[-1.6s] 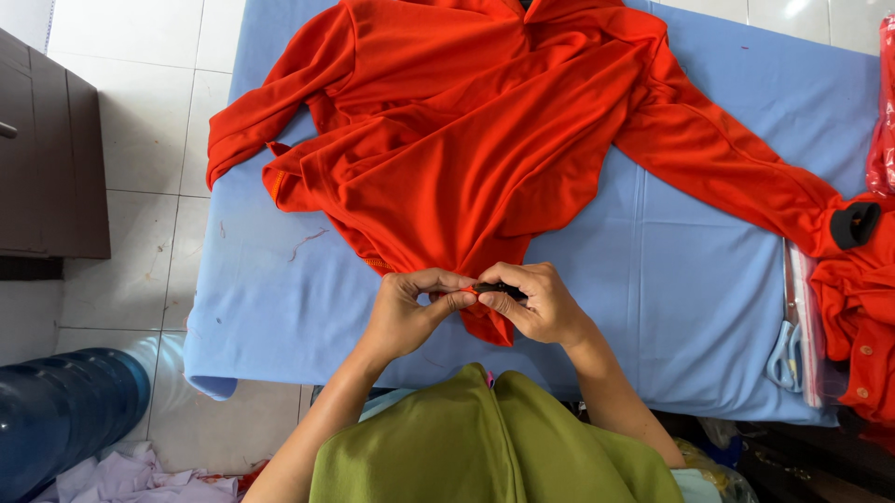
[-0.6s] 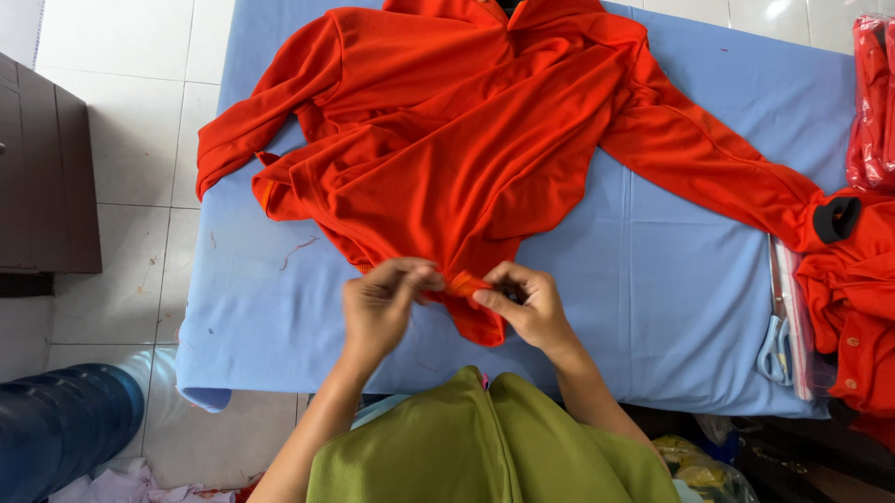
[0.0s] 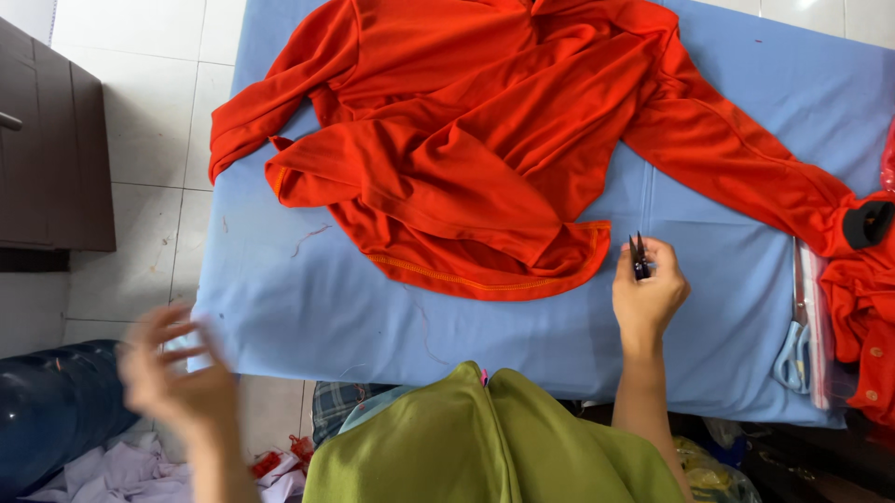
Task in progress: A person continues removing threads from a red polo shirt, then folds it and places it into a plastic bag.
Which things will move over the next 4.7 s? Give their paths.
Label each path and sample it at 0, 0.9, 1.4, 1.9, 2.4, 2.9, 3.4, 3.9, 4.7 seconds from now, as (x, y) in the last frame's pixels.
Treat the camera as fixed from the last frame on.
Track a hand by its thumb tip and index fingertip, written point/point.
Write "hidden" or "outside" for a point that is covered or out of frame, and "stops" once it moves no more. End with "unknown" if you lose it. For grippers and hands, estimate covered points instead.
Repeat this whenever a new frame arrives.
red polo shirt with black collar: (468, 126) (468, 126) (493, 133) (516, 148) (501, 134) (511, 125) (507, 124) (509, 128) (516, 135)
dark blue thread snips: (639, 258) (540, 254) (749, 247) (806, 316) (718, 259) (732, 273) (749, 323) (741, 329) (740, 315)
left hand: (200, 328)/(184, 319) (152, 333)/(158, 325) (371, 237)/(362, 199) (271, 202)/(294, 225) (285, 215)/(289, 205) (333, 255)/(340, 261) (296, 259)/(303, 271) (313, 233)/(328, 231) (329, 292)/(332, 268)
right hand: (626, 252)/(633, 250) (513, 264)/(531, 223) (748, 225)/(744, 244) (771, 319)/(784, 300) (688, 264)/(705, 279) (713, 269)/(717, 294) (736, 314)/(730, 327) (737, 316)/(726, 334) (715, 311)/(716, 307)

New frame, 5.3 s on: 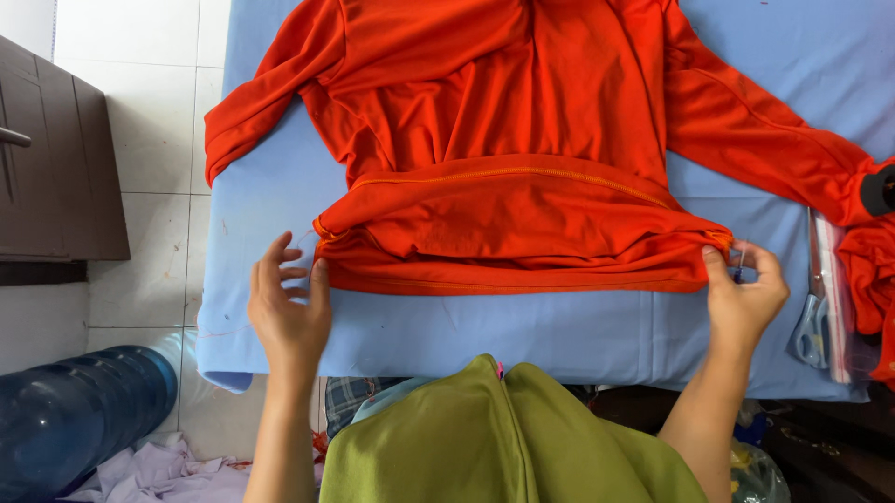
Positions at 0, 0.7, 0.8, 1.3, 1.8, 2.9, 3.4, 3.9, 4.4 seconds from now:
red polo shirt with black collar: (503, 119) (505, 117) (500, 118) (501, 131) (499, 118) (515, 143) (516, 148) (488, 205) (486, 224)
dark blue thread snips: (738, 268) (507, 301) (516, 302) (695, 381) (685, 263) (729, 316) (780, 314) (824, 364) (738, 274)
left hand: (321, 271)/(291, 243) (436, 309)/(430, 314) (418, 310)/(421, 318) (136, 373)/(161, 369) (337, 248)/(300, 219) (265, 297)/(321, 270) (294, 304)/(305, 290) (196, 335)/(225, 325) (253, 277)/(248, 289)
right hand: (712, 256)/(734, 252) (499, 295)/(497, 304) (513, 300)/(515, 304) (655, 402)/(662, 401) (653, 253)/(667, 255) (698, 316)/(715, 302) (735, 312)/(767, 320) (774, 361)/(759, 368) (698, 282)/(723, 296)

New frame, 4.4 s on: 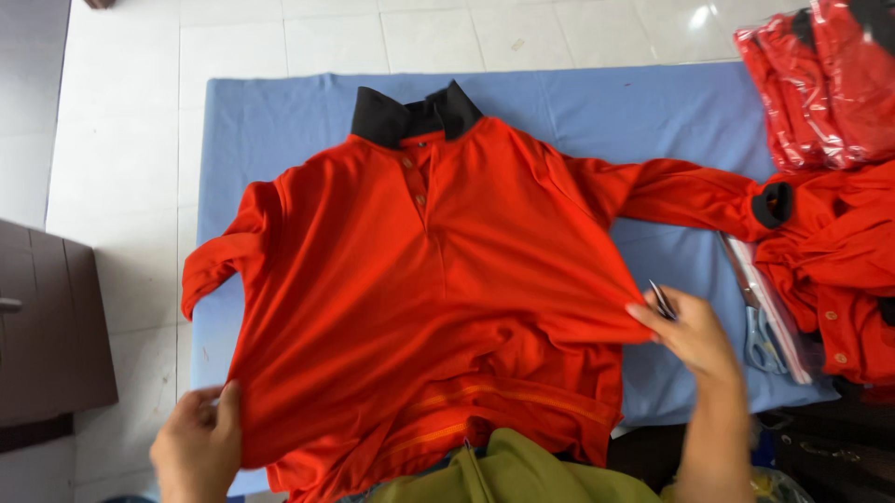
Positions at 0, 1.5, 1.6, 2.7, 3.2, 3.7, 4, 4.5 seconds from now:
red polo shirt with black collar: (441, 300) (430, 349) (430, 349) (428, 338) stops
dark blue thread snips: (661, 302) (453, 280) (451, 281) (670, 260) (689, 272) (704, 272) (710, 295) (766, 293)
left hand: (233, 393)/(230, 406) (417, 280)/(418, 280) (417, 280)/(418, 280) unknown
right hand: (632, 315)/(656, 323) (446, 298)/(449, 286) (446, 297)/(449, 286) (636, 260)/(640, 260) (662, 272)/(669, 275) (680, 272)/(676, 283) (702, 283)/(677, 282) (732, 280)/(734, 283)

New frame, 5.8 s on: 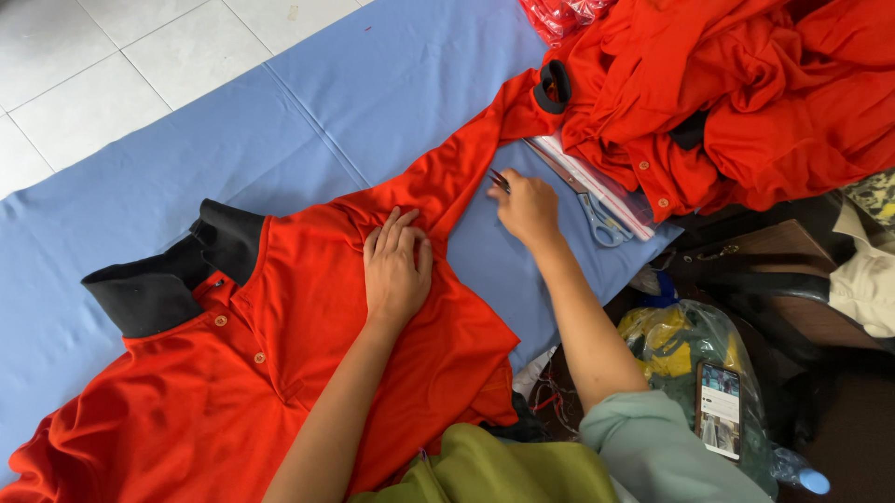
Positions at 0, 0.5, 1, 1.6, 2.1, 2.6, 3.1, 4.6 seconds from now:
red polo shirt with black collar: (287, 401) (287, 401) (287, 401) (287, 401) (287, 401) (287, 401) (290, 429) (273, 364)
dark blue thread snips: (501, 182) (625, 394) (603, 366) (400, 247) (572, 214) (563, 221) (527, 211) (527, 211)
left hand: (428, 250)/(424, 249) (444, 279)/(455, 260) (425, 421)/(437, 388) (410, 474)/(411, 443) (375, 479)/(385, 453) (259, 379)/(248, 366) (251, 379)/(249, 374) (276, 370)/(273, 367)
right hand: (493, 200)/(505, 200) (614, 414)/(600, 421) (591, 399)/(589, 395) (384, 264)/(391, 258) (550, 231)/(561, 242) (554, 240)/(566, 223) (320, 333)/(323, 323) (279, 368)/(276, 366)

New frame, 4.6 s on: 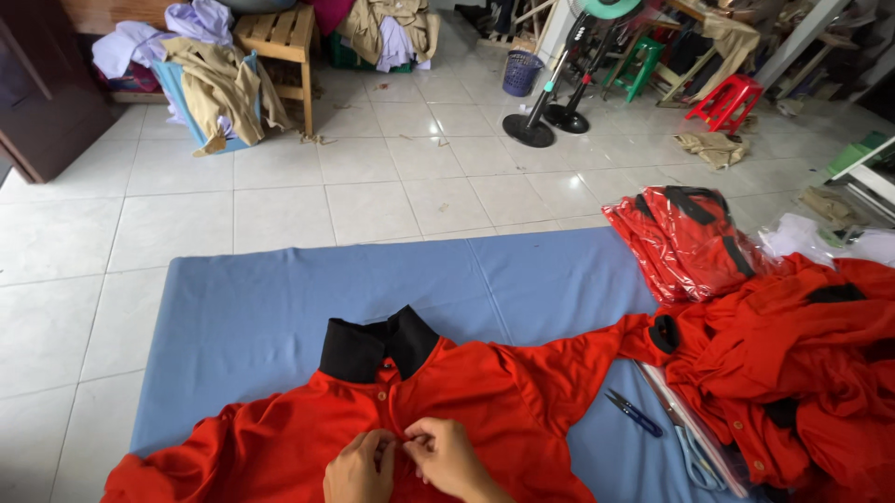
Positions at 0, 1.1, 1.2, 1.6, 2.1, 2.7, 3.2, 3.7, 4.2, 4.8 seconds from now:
red polo shirt with black collar: (392, 447) (389, 459) (390, 459) (389, 468) (385, 469) (388, 481) (387, 501) outside stops
left hand: (394, 453)/(390, 450) (390, 452)/(392, 458) (388, 458)/(393, 459) (390, 458)/(396, 457) (393, 455)/(397, 454) (400, 453)/(396, 453) (378, 453)/(382, 451) (383, 456)/(384, 447) (403, 452)/(393, 433) (389, 458)/(407, 433)
right hand: (409, 450)/(406, 447) (410, 456)/(420, 460) (412, 452)/(420, 455) (408, 455)/(406, 452) (404, 453)/(402, 454) (400, 456)/(401, 457) (396, 461)/(395, 463) (403, 457)/(401, 463) (412, 449)/(408, 451) (406, 409)/(417, 408)

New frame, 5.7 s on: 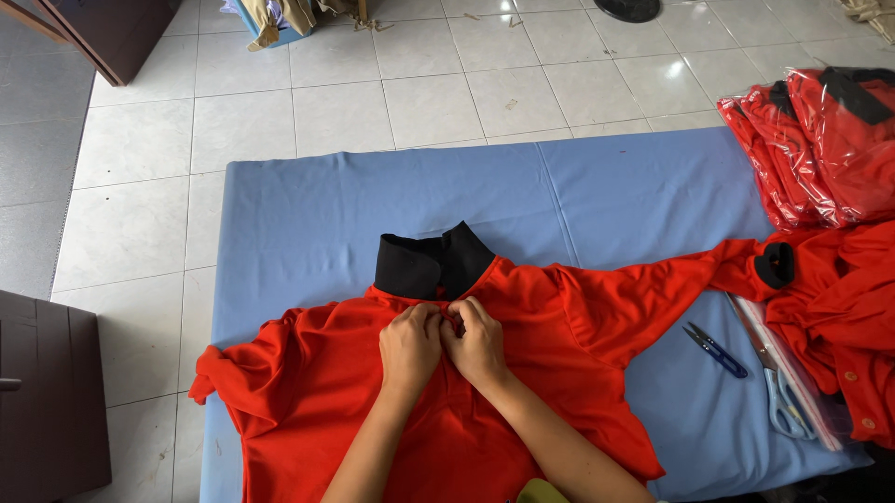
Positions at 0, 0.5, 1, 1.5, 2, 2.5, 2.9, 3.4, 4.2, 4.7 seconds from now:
red polo shirt with black collar: (441, 412) (438, 406) (481, 369) (438, 393) (454, 372) (457, 374) (501, 355) (512, 359) (555, 334) (526, 386)
left hand: (437, 324)/(438, 324) (434, 325)/(436, 322) (429, 317)/(429, 315) (423, 319)/(427, 319) (421, 315)/(427, 316) (422, 321)/(432, 315) (417, 323)/(422, 314) (431, 310)/(406, 284) unknown
right hand: (448, 328)/(449, 321) (449, 325)/(449, 319) (448, 317)/(447, 317) (438, 326)/(438, 329) (439, 330)/(439, 329) (445, 332)/(447, 332) (439, 326)/(449, 326) (458, 301)/(465, 285) (495, 314)/(496, 299) (507, 335)/(542, 352)

